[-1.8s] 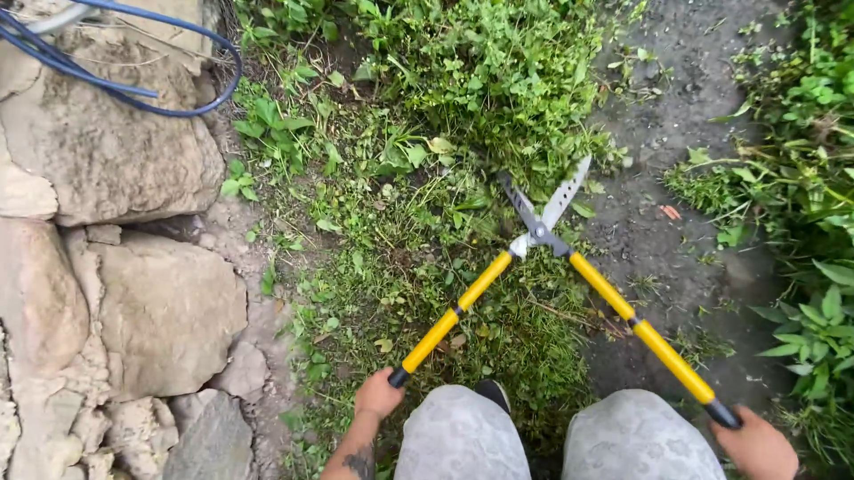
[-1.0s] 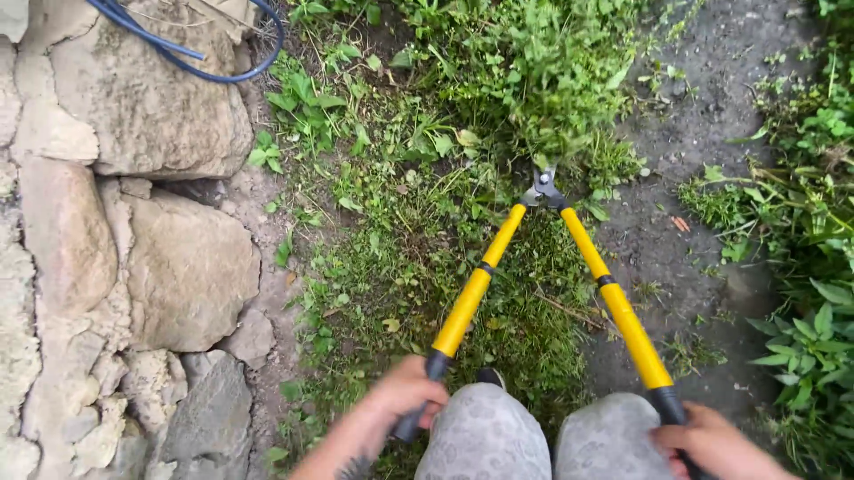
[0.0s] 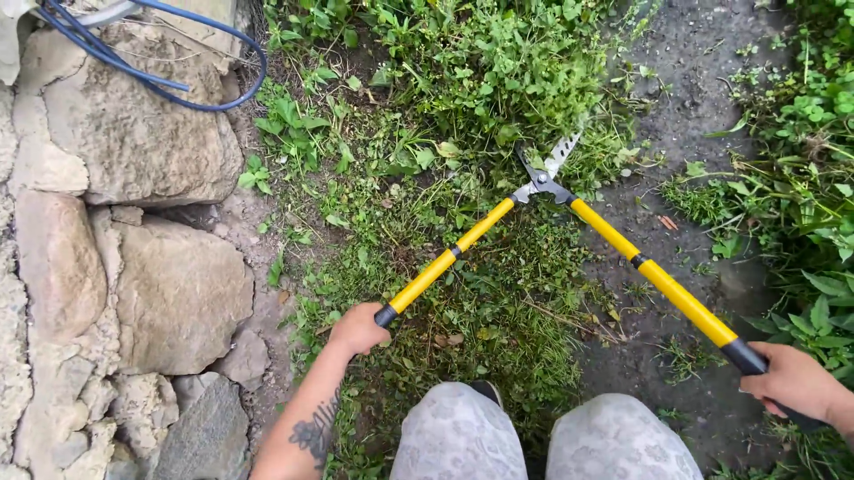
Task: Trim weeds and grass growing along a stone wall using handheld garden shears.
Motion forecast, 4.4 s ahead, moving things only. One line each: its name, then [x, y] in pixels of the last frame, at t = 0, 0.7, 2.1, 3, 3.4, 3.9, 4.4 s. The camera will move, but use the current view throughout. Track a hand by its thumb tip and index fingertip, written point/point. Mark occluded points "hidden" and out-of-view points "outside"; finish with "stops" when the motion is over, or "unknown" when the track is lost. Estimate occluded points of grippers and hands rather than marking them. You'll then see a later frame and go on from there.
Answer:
yellow-handled garden shears: [543, 185] [538, 190] outside outside outside outside [595, 379]
left hand: [388, 339]/[384, 327] [464, 430]/[457, 416] outside outside outside outside outside
right hand: [736, 385]/[735, 365] [607, 473]/[616, 466] outside outside outside outside outside

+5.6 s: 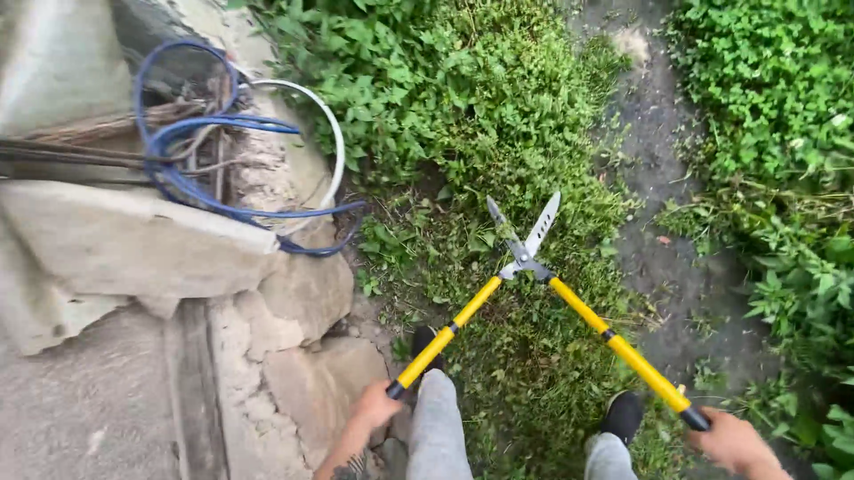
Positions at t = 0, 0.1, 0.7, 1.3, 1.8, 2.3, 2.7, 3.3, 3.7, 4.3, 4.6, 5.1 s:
yellow-handled garden shears: [523, 263] [527, 261] [536, 192] [522, 151] [538, 192] [539, 175] [543, 158] [552, 159] [549, 143] [555, 170] [543, 198] [518, 230]
left hand: [404, 404]/[399, 393] [401, 389]/[397, 380] [429, 300]/[423, 294] [473, 283]/[468, 278] [464, 312]/[460, 308] [527, 320]/[521, 314] [497, 283]/[494, 278] [469, 275]/[464, 266] [517, 273]/[510, 269] [545, 312]/[538, 308] [561, 351]/[552, 347] [436, 371]/[429, 367]
right hand: [691, 433]/[697, 421] [699, 414]/[705, 399] [649, 327]/[659, 318] [598, 284]/[603, 279] [657, 310]/[659, 302] [624, 307]/[627, 301] [633, 268]/[634, 263] [678, 265]/[670, 250] [628, 256]/[631, 249] [615, 303]/[625, 294] [644, 335]/[650, 315] [695, 316]/[682, 290]

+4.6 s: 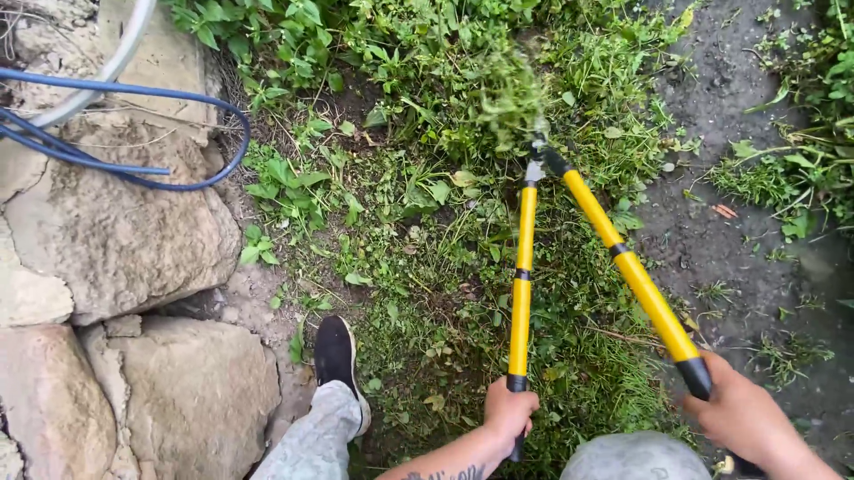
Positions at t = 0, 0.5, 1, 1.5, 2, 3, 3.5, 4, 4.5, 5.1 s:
yellow-handled garden shears: [540, 155] [498, 203] [490, 152] [497, 144] [447, 123] [551, 227] [549, 205] [624, 247] [621, 266] [617, 211]
left hand: [533, 401]/[521, 391] [327, 403]/[319, 395] [454, 373]/[447, 364] [496, 389]/[483, 368] [416, 340]/[412, 335] [356, 356]/[353, 346] [550, 446]/[541, 442] [443, 405]/[437, 395] [392, 352]/[391, 340] [571, 448]/[567, 446]
right hand: [678, 402]/[692, 369] [762, 372]/[745, 328] [710, 315]/[709, 297] [646, 360]/[654, 340] [632, 259]/[639, 242] unknown

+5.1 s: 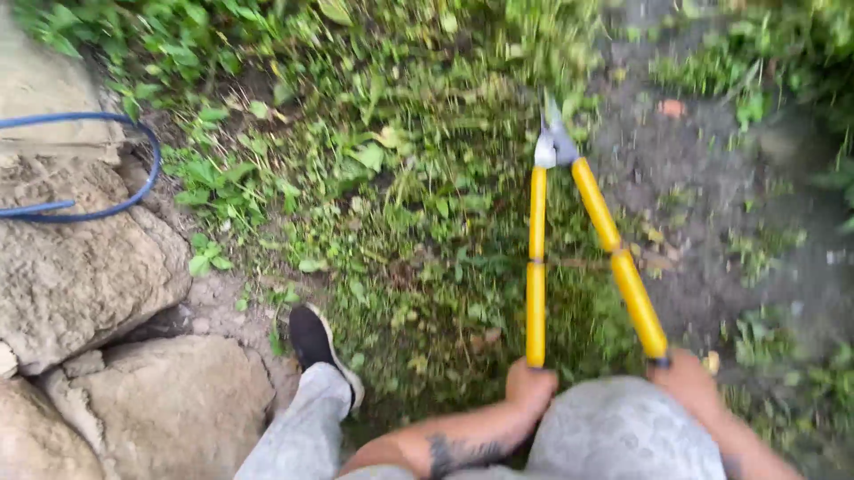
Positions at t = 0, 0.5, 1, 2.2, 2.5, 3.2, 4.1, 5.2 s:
yellow-handled garden shears: [554, 143] [561, 70] [504, 77] [492, 221] [478, 180] [425, 60] [435, 175] [285, 155]
left hand: [544, 380]/[541, 378] [411, 283]/[411, 273] [363, 298]/[358, 287] [305, 405]/[297, 392] [296, 388]/[292, 374] [481, 298]/[468, 292] [428, 413]/[417, 406] [404, 378]/[390, 374]
right hand: [656, 372]/[663, 365] [769, 286]/[771, 254] [741, 253]/[740, 222] unknown

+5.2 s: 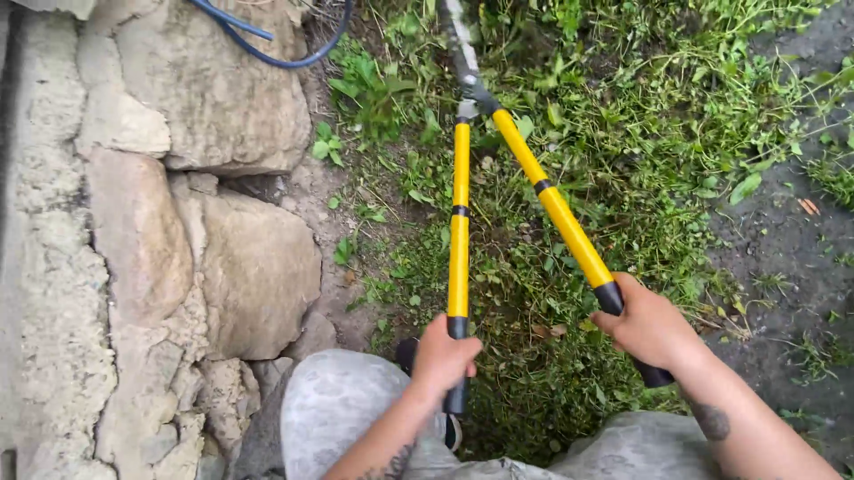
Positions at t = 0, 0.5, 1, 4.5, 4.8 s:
yellow-handled garden shears: [472, 93] [515, 155] [498, 149] [354, 210] [391, 164]
left hand: [473, 343]/[459, 333] [355, 322]/[351, 318] [467, 332]/[453, 324] [435, 398]/[425, 397] [480, 365]/[465, 354]
right hand: [593, 323]/[607, 300] [751, 338]/[739, 298] [569, 332]/[576, 315] [612, 186]/[610, 190] unknown

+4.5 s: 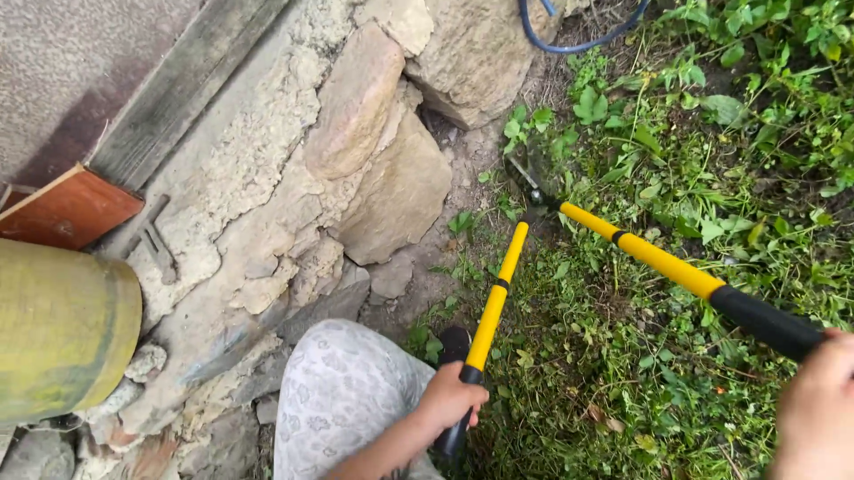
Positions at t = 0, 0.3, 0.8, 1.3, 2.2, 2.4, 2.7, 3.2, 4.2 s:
yellow-handled garden shears: [538, 201] [590, 184] [620, 199] [656, 234] [629, 179] [619, 140] [600, 135] [593, 118] [624, 142]
left hand: [486, 399]/[476, 392] [544, 402]/[534, 383] [496, 380]/[489, 361] [508, 399]/[498, 378] [468, 356]/[465, 343] [463, 294]/[456, 287] [436, 254]/[437, 245] [488, 262]/[481, 253] [504, 286]/[493, 269]

